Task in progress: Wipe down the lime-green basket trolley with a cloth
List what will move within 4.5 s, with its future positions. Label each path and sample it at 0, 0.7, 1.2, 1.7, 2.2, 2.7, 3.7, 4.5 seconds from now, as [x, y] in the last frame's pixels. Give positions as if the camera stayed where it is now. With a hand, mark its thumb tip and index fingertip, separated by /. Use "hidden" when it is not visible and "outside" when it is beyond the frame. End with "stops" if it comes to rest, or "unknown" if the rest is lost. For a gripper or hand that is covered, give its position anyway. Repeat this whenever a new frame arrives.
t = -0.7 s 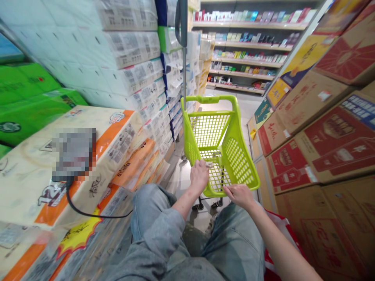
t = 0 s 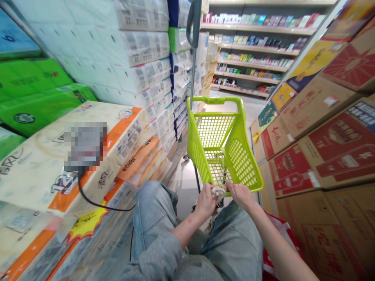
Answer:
lime-green basket trolley: [221, 149] [222, 149] [227, 149] [228, 149] [229, 149] [228, 151] [224, 149] [221, 153]
patterned white cloth: [217, 192] [199, 163] [206, 176] [205, 158] [209, 176] [208, 145] [206, 143] [204, 145]
left hand: [215, 196]/[215, 190] [199, 162]/[199, 162] [210, 180]/[209, 180] [206, 160]/[207, 161] [210, 179]/[211, 177] [208, 152]/[214, 148] [207, 147]/[208, 147] [202, 147]/[205, 145]
right hand: [225, 182]/[229, 194] [214, 188]/[217, 196] [218, 190]/[222, 197] [218, 193]/[224, 199] [220, 191]/[225, 197] [219, 194]/[224, 199] [232, 193]/[238, 198] [230, 175]/[234, 182]

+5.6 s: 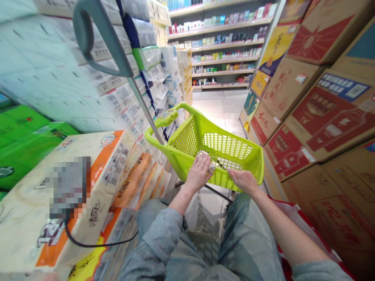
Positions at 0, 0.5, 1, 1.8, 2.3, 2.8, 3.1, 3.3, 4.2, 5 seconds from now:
patterned white cloth: [206, 161] [195, 160] [199, 159] [185, 155] [214, 166] [175, 160] [197, 165] [197, 165] [188, 164] [189, 152]
left hand: [211, 171]/[211, 158] [195, 163]/[199, 158] [199, 169]/[205, 160] [188, 163]/[190, 158] [218, 175]/[221, 169] [180, 163]/[180, 157] [199, 168]/[201, 164] [198, 170]/[201, 166] [189, 164]/[190, 161] [190, 158]/[194, 154]
right hand: [228, 171]/[231, 177] [230, 170]/[233, 177] [228, 170]/[232, 177] [228, 169]/[231, 176] [230, 168]/[232, 175] [228, 167]/[231, 174] [227, 167]/[230, 174] [228, 167]/[231, 174] [222, 165]/[230, 170] [224, 167]/[232, 172]

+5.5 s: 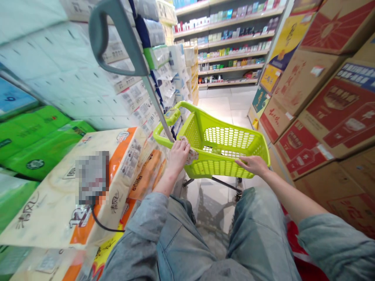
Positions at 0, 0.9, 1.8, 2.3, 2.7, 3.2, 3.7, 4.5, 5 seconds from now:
lime-green basket trolley: [214, 145] [219, 146] [222, 146] [224, 146] [226, 146] [225, 146] [227, 146] [224, 148] [220, 146]
patterned white cloth: [188, 151] [196, 155] [179, 155] [192, 160] [188, 156] [181, 146] [181, 140] [182, 163] [190, 164]
left hand: [189, 150]/[191, 146] [195, 158]/[201, 150] [172, 146]/[176, 142] [187, 158]/[190, 150] [182, 152]/[184, 145] [175, 141]/[175, 137] [178, 134]/[181, 137] [178, 168]/[178, 162] [188, 168]/[191, 166]
right hand: [236, 161]/[244, 166] [216, 150]/[218, 156] [219, 150]/[221, 157] [227, 150]/[229, 157] [229, 148]/[231, 156] [228, 149]/[230, 157] [232, 149]/[233, 156] [232, 151]/[234, 159] [233, 148]/[233, 156]

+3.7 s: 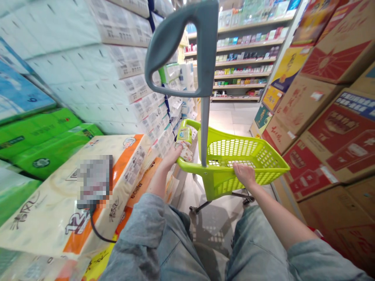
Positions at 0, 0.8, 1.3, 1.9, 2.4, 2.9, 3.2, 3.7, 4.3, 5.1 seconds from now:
lime-green basket trolley: [230, 160] [226, 162] [222, 159] [218, 158] [219, 157] [218, 157] [218, 158] [218, 158] [216, 158] [219, 155]
patterned white cloth: [185, 151] [185, 173] [193, 176] [187, 167] [173, 165] [220, 167] [228, 143] [226, 172] [199, 177] [214, 167]
left hand: [182, 145]/[185, 148] [181, 179]/[180, 172] [190, 179]/[193, 177] [181, 164]/[188, 163] [172, 164]/[172, 160] [216, 167]/[212, 158] [224, 136]/[220, 130] [222, 172]/[225, 163] [200, 177]/[203, 177] [212, 173]/[217, 164]
right hand: [234, 163]/[236, 171] [235, 166]/[236, 174] [235, 163]/[235, 171] [219, 164]/[219, 173] [219, 164]/[219, 172] [218, 165]/[215, 170] [219, 164]/[217, 173] [222, 166]/[220, 173] [226, 166]/[226, 174] [238, 175]/[244, 161]

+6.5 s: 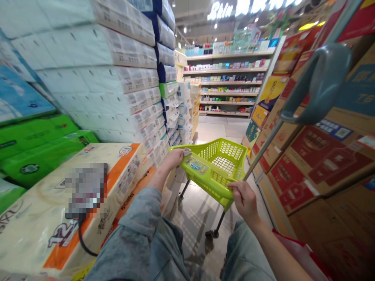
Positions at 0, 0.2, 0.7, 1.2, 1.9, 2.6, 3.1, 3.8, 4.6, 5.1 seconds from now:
lime-green basket trolley: [214, 165] [213, 166] [212, 166] [214, 166] [219, 166] [223, 165] [223, 166] [223, 165] [224, 170] [221, 171]
patterned white cloth: [186, 153] [187, 157] [205, 176] [181, 153] [187, 158] [209, 170] [206, 173] [197, 164] [191, 180] [223, 201]
left hand: [186, 152]/[189, 155] [186, 156]/[189, 152] [207, 190]/[200, 175] [181, 155]/[184, 151] [185, 159]/[188, 160] [210, 170]/[201, 175] [202, 178]/[205, 175] [196, 162]/[198, 165] [194, 185]/[196, 177] [219, 209]/[228, 198]
right hand: [235, 189]/[228, 188] [238, 188]/[230, 187] [234, 189]/[227, 189] [240, 188]/[233, 190] [260, 184]/[253, 187] [239, 167]/[236, 171] [243, 164]/[239, 170] [244, 166]/[239, 170] [254, 166]/[245, 171] [252, 166]/[247, 169]

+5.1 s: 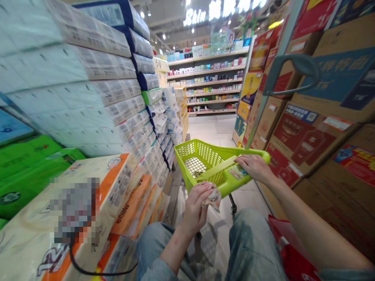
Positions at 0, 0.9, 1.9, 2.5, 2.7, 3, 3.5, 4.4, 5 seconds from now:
lime-green basket trolley: [211, 168] [212, 171] [211, 172] [208, 176] [208, 177] [207, 177] [207, 178] [209, 176] [207, 170]
patterned white cloth: [212, 196] [228, 182] [236, 161] [222, 193] [217, 193] [218, 200] [206, 197] [238, 204] [192, 180]
left hand: [209, 204]/[216, 193] [231, 186]/[233, 176] [235, 169]/[240, 158] [218, 192]/[230, 189] [212, 194]/[225, 192] [213, 212]/[225, 200] [206, 209]/[211, 195] [241, 214]/[242, 199] [194, 186]/[196, 177]
right hand: [237, 159]/[235, 163] [245, 153]/[241, 164] [250, 149]/[243, 158] [249, 150]/[243, 160] [248, 151]/[243, 160] [248, 150]/[243, 161] [248, 150]/[243, 160] [237, 170]/[240, 174] [237, 168]/[232, 155]

